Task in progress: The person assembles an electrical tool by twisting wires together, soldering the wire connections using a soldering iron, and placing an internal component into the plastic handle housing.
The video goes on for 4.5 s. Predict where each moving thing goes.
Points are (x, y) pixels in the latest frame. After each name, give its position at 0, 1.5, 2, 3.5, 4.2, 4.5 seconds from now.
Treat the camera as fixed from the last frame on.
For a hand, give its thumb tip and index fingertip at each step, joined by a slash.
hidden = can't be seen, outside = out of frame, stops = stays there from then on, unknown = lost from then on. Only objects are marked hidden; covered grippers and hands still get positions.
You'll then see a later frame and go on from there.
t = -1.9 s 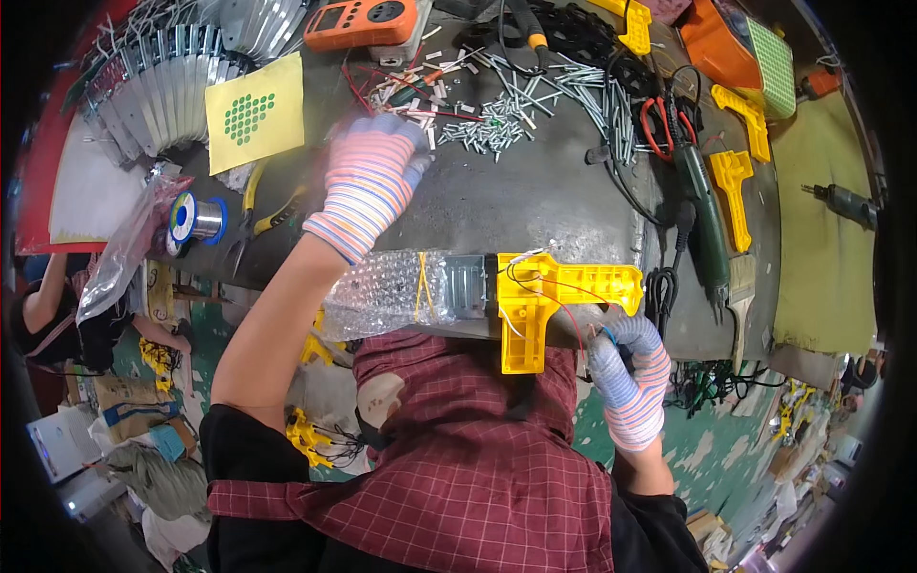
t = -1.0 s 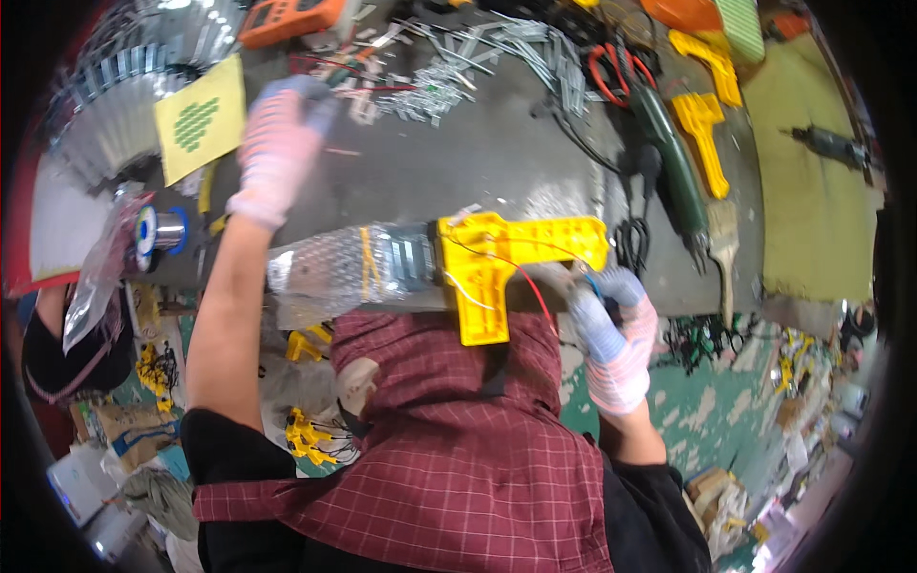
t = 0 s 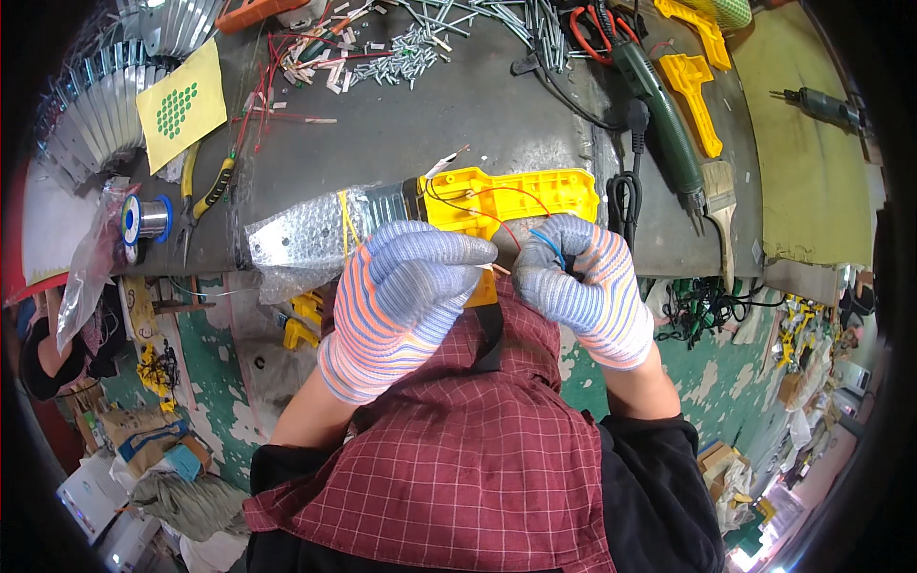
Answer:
black power cord: (623, 201) (614, 204) (611, 202) (594, 211) (591, 208) (592, 221)
small white insulating sleeve: (486, 266) (480, 275) hidden hidden (455, 272) (458, 282)
left hand: (477, 281)/(482, 277) (468, 291)/(467, 280) (475, 301)/(469, 288) (465, 305)/(466, 300) (426, 275)/(417, 256) (373, 271)/(363, 233)
right hand: (519, 278)/(525, 272) (509, 294)/(507, 277) (500, 285)/(501, 274) (496, 305)/(494, 271) (480, 299)/(471, 265) (462, 313)/(465, 298)

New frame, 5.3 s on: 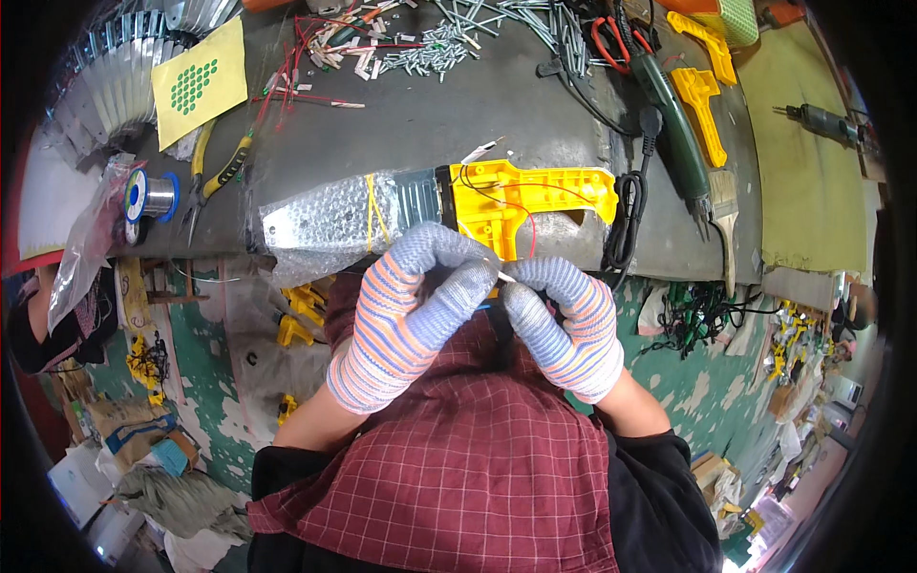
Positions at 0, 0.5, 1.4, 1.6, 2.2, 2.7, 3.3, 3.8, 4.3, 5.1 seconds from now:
yellow-handled tool with bubble-wrapped blade: (461, 196) (461, 196) (472, 180) (491, 183) (477, 175) (486, 171) stops
black power cord: (628, 205) (634, 205) (637, 193) (645, 164) (630, 191) (628, 180) (621, 181) (625, 164) (628, 187) (632, 191)
left hand: (486, 278)/(480, 258) (431, 222)/(436, 199) (477, 258)/(483, 241) (475, 249)/(485, 230) (475, 220)/(489, 190) (473, 212)/(486, 187) (486, 221)/(494, 199) (490, 227)/(496, 207) (490, 224)/(493, 206) (483, 213)/(482, 197)
right hand: (506, 297)/(503, 284) (525, 303)/(515, 304) (610, 238)/(608, 227) (578, 220)/(590, 178) (521, 276)/(532, 264) (544, 218)/(551, 192) (507, 234)/(522, 226) (546, 205)/(556, 198) (523, 231)/(517, 208) (535, 226)/(539, 209)

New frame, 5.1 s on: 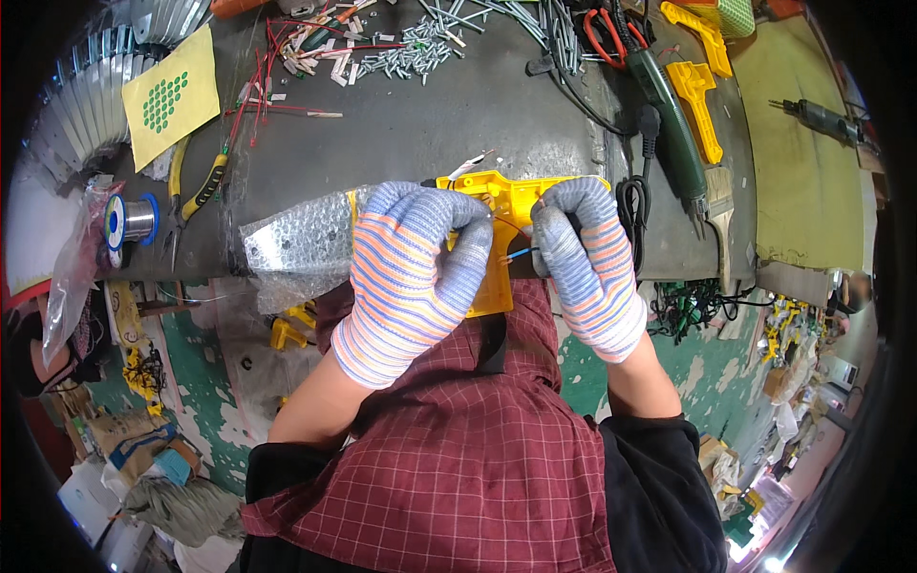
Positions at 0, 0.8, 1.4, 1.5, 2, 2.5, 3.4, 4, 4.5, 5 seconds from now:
yellow-handled tool with bubble-wrapped blade: (477, 188) (476, 190) (479, 187) (482, 187) (483, 187) (493, 189) (487, 191) (497, 193) (504, 205) (503, 211)
left hand: (474, 230)/(472, 214) (480, 241)/(478, 224) (481, 249)/(485, 219) (483, 245)/(485, 220) (485, 254)/(489, 233) (483, 234)/(483, 214) (481, 231)/(486, 220) (482, 224)/(485, 215) (484, 206)/(473, 200) (487, 205)/(479, 193)
right hand: (530, 241)/(534, 224) (506, 246)/(509, 232) (509, 248)/(510, 231) (509, 251)/(510, 225) (521, 257)/(508, 242) (526, 249)/(517, 215) (531, 243)/(519, 224) (559, 257)/(551, 255) (530, 296)/(527, 265) (529, 289)/(544, 270)

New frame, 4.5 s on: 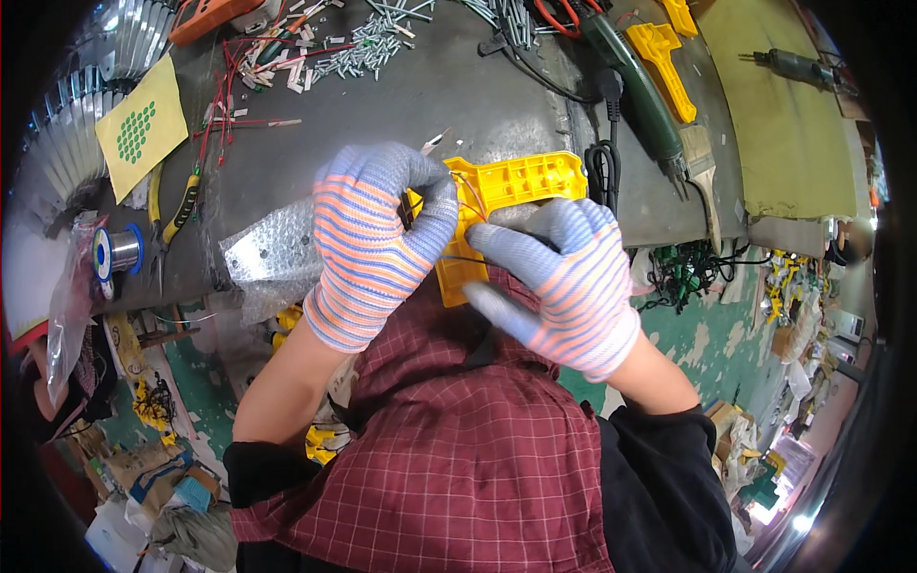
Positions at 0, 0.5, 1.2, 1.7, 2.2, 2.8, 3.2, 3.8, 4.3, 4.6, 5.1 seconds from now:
yellow-handled tool with bubble-wrapped blade: (464, 186) (465, 192) (464, 173) (456, 238) (462, 244) (465, 263) (464, 269) (466, 273) (513, 182) (467, 279) (466, 275)
black power cord: (602, 172) (602, 176) (606, 150) (602, 170) (605, 170) (590, 186) (570, 264) (577, 256) (574, 256) (569, 265) (569, 255)
left hand: (445, 190)/(432, 185) (448, 189)/(439, 178) (483, 235)/(494, 219) (464, 167)/(455, 164) (469, 173)/(461, 165) (479, 184)/(478, 173) (481, 193)/(476, 180) (486, 188)/(479, 175) (482, 194)/(485, 174) (484, 193)/(483, 171) (487, 182)/(482, 162)
right hand: (503, 275)/(494, 243) (502, 268)/(514, 247) (571, 185)/(574, 173) (473, 183)/(485, 176) (480, 197)/(488, 182) (588, 100)/(586, 104) (539, 181)/(510, 154) (534, 153)/(535, 137) (539, 166)/(546, 175) (537, 183)/(520, 154) (535, 174)/(519, 132)

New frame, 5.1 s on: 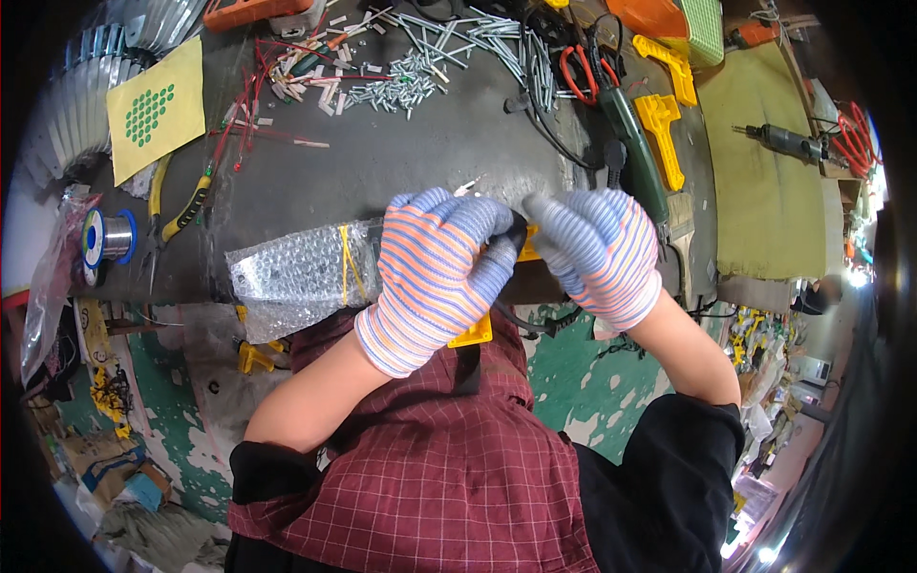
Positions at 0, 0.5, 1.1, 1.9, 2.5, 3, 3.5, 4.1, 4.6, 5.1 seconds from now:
yellow-handled tool with bubble-wrapped blade: (477, 325) (381, 267) (375, 265) (475, 272) (474, 275) (473, 276) (475, 277) (480, 321) (479, 325) (472, 274)
black power cord: (569, 317) (586, 259) (579, 273) (578, 314) (579, 312) (578, 312) (577, 314) (576, 321) (570, 325) (564, 331)
small white insulating sleeve: hidden hidden hidden (561, 238) (557, 236) (548, 239) (547, 243) (511, 260) hidden hidden
left hand: (506, 244)/(506, 227) (517, 273)/(520, 250) (515, 272)/(517, 250) (506, 251)/(504, 241) (511, 256)/(506, 248) (506, 259)/(507, 245) (506, 258)/(507, 246) (514, 294)/(488, 245) (503, 272)/(500, 241) (499, 262)/(497, 250)
right hand: (548, 243)/(543, 205) (485, 123)/(485, 136) (340, 113)/(350, 97) (566, 247)/(563, 231) (557, 249)/(553, 230) (550, 250)/(547, 233) (550, 251)/(543, 236) (520, 271)/(507, 252) (532, 252)/(534, 234) (529, 282)/(532, 220)

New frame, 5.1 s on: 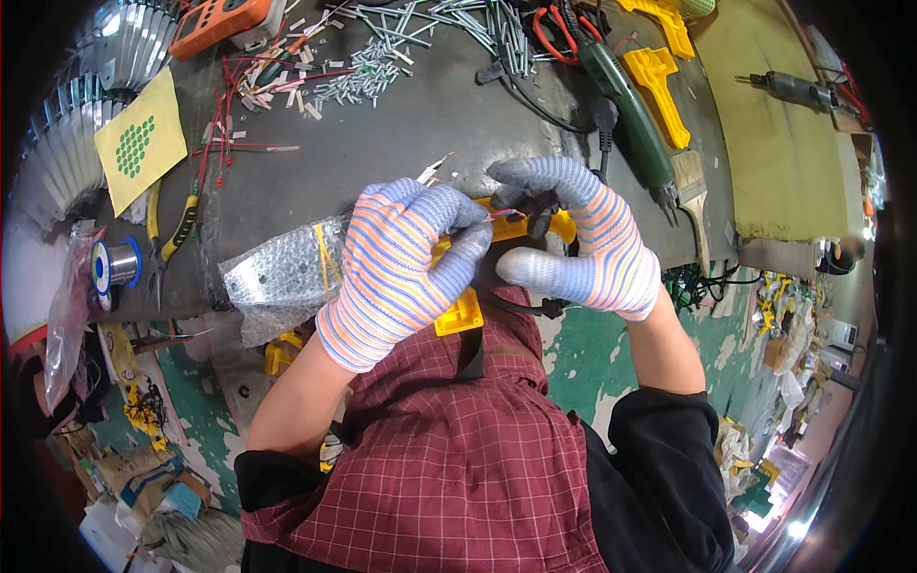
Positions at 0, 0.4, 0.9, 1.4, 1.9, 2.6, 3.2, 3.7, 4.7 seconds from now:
yellow-handled tool with bubble-wrapped blade: (443, 252) (442, 249) (445, 255) (506, 217) (466, 206) (414, 209) (347, 224) (339, 245) (339, 245)
black power cord: (556, 305) (578, 268) (559, 300) (554, 304) (586, 207) (598, 198) (596, 159) stops
left hand: (476, 236)/(471, 223) (473, 237)/(470, 223) (482, 236)/(478, 214) (486, 238)/(480, 223) (478, 235)/(478, 225) (441, 246)/(446, 230) (396, 231)/(392, 213) (352, 272)/(321, 237) (311, 404)/(283, 379)
right hand: (502, 254)/(502, 186) (551, 171)/(548, 172) (520, 225)/(516, 203) (532, 224)/(536, 192) (573, 260)/(575, 246) (532, 285)/(537, 256) (519, 233)/(518, 203) (513, 243)/(519, 197) (320, 424)/(297, 403)

